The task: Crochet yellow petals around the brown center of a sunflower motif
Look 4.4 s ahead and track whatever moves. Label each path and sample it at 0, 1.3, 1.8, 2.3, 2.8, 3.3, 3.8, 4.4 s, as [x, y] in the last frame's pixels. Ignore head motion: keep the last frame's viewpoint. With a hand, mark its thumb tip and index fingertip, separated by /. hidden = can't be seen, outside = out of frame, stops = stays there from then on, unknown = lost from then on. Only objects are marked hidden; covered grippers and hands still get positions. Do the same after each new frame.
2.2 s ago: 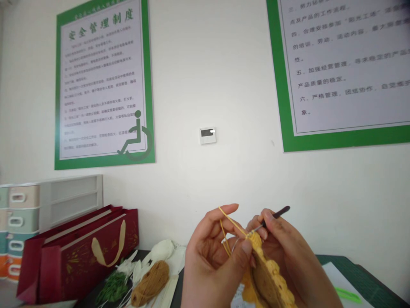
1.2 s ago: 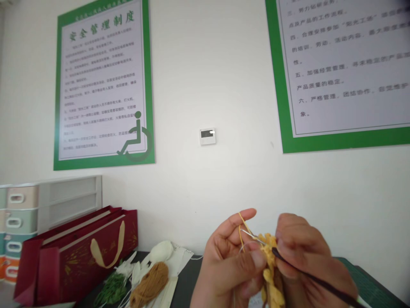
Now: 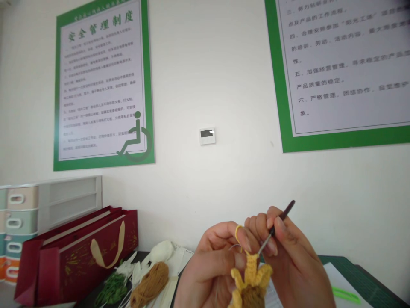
dark-handled crochet hook: [275, 227] [264, 223] [270, 222] [275, 229] [282, 237] [304, 248] [281, 232] [291, 232]
crocheted sunflower motif: [251, 289] [263, 274] [268, 271] [263, 273] [258, 275] [260, 270] [259, 273] [266, 275]
yellow yarn strand: [238, 233] [223, 213] [225, 213] [227, 219] [232, 219] [231, 217] [228, 212] [230, 213]
left hand: [246, 264]/[245, 247] [251, 233]/[223, 193] [243, 227]/[228, 199] [248, 246]/[236, 208] [265, 256]/[241, 208] [255, 235]/[231, 206] [254, 228]/[231, 202] [266, 239]/[233, 201]
right hand: [280, 218]/[274, 241] [259, 218]/[253, 231] [258, 216]/[255, 229] [257, 230]/[257, 232] [256, 235]/[259, 237] [264, 228]/[267, 234] [267, 226]/[263, 228] [272, 226]/[271, 227]

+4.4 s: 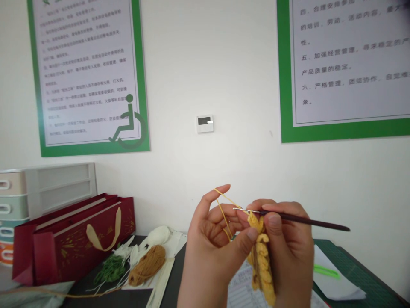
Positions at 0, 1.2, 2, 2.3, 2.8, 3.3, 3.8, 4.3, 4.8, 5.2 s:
dark-handled crochet hook: [290, 217] [280, 210] [284, 226] [280, 222] [283, 224] [276, 214] [274, 212] [271, 211] [272, 205] [293, 204]
crocheted sunflower motif: [261, 258] [253, 259] [249, 254] [253, 259] [253, 258] [256, 256] [255, 255] [253, 254] stops
yellow yarn strand: [226, 198] [221, 197] [216, 197] stops
left hand: [263, 225]/[229, 187] [251, 216]/[221, 184] [243, 209]/[213, 185] [245, 214]/[216, 185] [252, 222]/[216, 185] [249, 221]/[210, 185] [250, 222]/[209, 184] [248, 219]/[211, 186] [248, 216]/[213, 185] [249, 214]/[213, 185]
right hand: [270, 211]/[268, 213] [268, 209]/[263, 212] [252, 212]/[251, 214] [250, 216]/[251, 216] [248, 217]/[252, 215] [253, 209]/[255, 213] [251, 207]/[252, 212] [250, 205]/[251, 212] [265, 198]/[259, 210] [280, 196]/[272, 210]

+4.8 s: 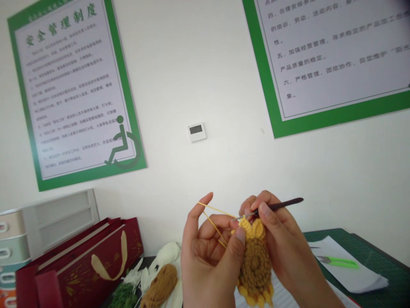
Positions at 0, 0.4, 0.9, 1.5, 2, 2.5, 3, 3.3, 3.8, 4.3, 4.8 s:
dark-handled crochet hook: [268, 209] [288, 205] [316, 212] [302, 208] [286, 204] [282, 209] [277, 208] [278, 210] [273, 210] [270, 207] [264, 206]
crocheted sunflower motif: [254, 263] [254, 263] [255, 264] [258, 269] [259, 272] [267, 268] [260, 266] [260, 266] [261, 268] [260, 266] [260, 265]
yellow yarn strand: [213, 209] [214, 208] [214, 209] [214, 209] [208, 212] [205, 211] [201, 213] [205, 210] [212, 209] stops
left hand: [245, 224]/[208, 196] [245, 222]/[209, 196] [245, 224]/[208, 196] [249, 229]/[206, 194] [251, 231]/[191, 192] [251, 229]/[188, 191] [245, 227]/[186, 192] [245, 228]/[191, 192] [247, 226]/[201, 191] [251, 232]/[203, 192] [250, 231]/[205, 193]
right hand: [260, 203]/[256, 216] [275, 197]/[269, 214] [284, 204]/[279, 223] [276, 202]/[273, 224] [268, 200]/[270, 225] [274, 209]/[267, 213] [271, 205]/[265, 214] [263, 210]/[255, 215] [255, 211]/[251, 218] [253, 208]/[252, 217] [252, 208]/[251, 218]

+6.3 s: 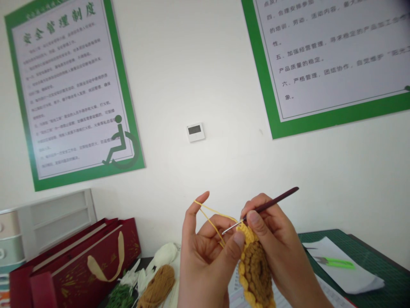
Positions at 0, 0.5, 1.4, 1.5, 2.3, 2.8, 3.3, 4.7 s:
dark-handled crochet hook: [261, 209] [260, 210] [289, 207] [291, 207] [324, 213] [306, 210] [296, 209] [267, 203]
crocheted sunflower motif: [256, 267] [256, 267] [255, 269] [256, 269] [260, 269] [260, 268] [264, 268] [271, 259]
yellow yarn strand: [209, 210] [204, 212] [201, 215] [201, 215] [204, 213] [205, 214] [200, 216] [206, 241]
left hand: [245, 229]/[205, 194] [242, 228]/[191, 194] [243, 232]/[187, 193] [243, 232]/[188, 193] [249, 232]/[189, 191] [250, 233]/[187, 191] [250, 232]/[178, 192] [179, 215]/[181, 251]
right hand: [247, 208]/[246, 220] [256, 205]/[250, 222] [281, 202]/[271, 222] [282, 203]/[271, 223] [295, 209]/[287, 226] [287, 204]/[279, 224] [281, 204]/[276, 226] [262, 200]/[258, 217]

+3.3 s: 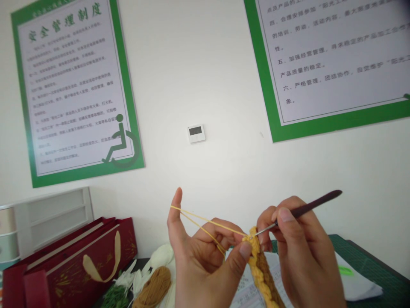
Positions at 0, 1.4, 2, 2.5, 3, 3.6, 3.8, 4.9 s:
dark-handled crochet hook: [296, 213] [267, 206] [274, 203] [273, 203] [273, 203] [268, 207] [268, 206] [262, 209]
crocheted sunflower motif: [263, 272] [270, 263] [271, 260] [267, 259] [268, 262] [263, 266] stops
yellow yarn strand: [200, 217] [205, 243] [208, 262] [245, 256] [228, 227] [226, 224] [228, 212] [222, 209]
left hand: [250, 235]/[178, 193] [179, 216]/[180, 253] [188, 206]/[196, 218] [220, 241]/[206, 200] [227, 223]/[223, 196] [212, 214]/[233, 235] [241, 227]/[235, 202] [247, 227]/[227, 196]
right hand: [281, 207]/[276, 230] [262, 203]/[258, 220] [268, 199]/[262, 215] [265, 198]/[259, 214] [263, 199]/[258, 217] [259, 204]/[252, 220] stops

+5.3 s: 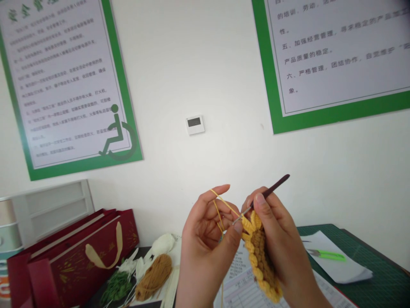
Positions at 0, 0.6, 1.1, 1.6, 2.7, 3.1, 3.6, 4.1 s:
dark-handled crochet hook: [259, 200] [263, 196] [263, 196] [261, 198] [270, 203] [285, 201] [310, 228] [266, 250]
crocheted sunflower motif: [260, 255] [261, 253] [260, 254] [260, 253] [255, 255] [253, 257] [252, 254] [245, 244]
yellow yarn strand: [221, 199] [223, 197] [223, 197] [222, 197] [209, 203] [209, 203] [208, 204] [205, 206]
left hand: [244, 218]/[228, 189] [248, 224]/[230, 188] [248, 224]/[230, 188] [244, 221]/[230, 189] [237, 217]/[210, 187] [234, 216]/[211, 189] [235, 216]/[209, 190] [238, 218]/[206, 188]
right hand: [255, 193]/[249, 210] [255, 192]/[249, 209] [255, 193]/[250, 209] [254, 192]/[249, 210] [262, 207]/[257, 211] [273, 206]/[269, 210] [267, 226]/[262, 226] [246, 232]/[248, 240]

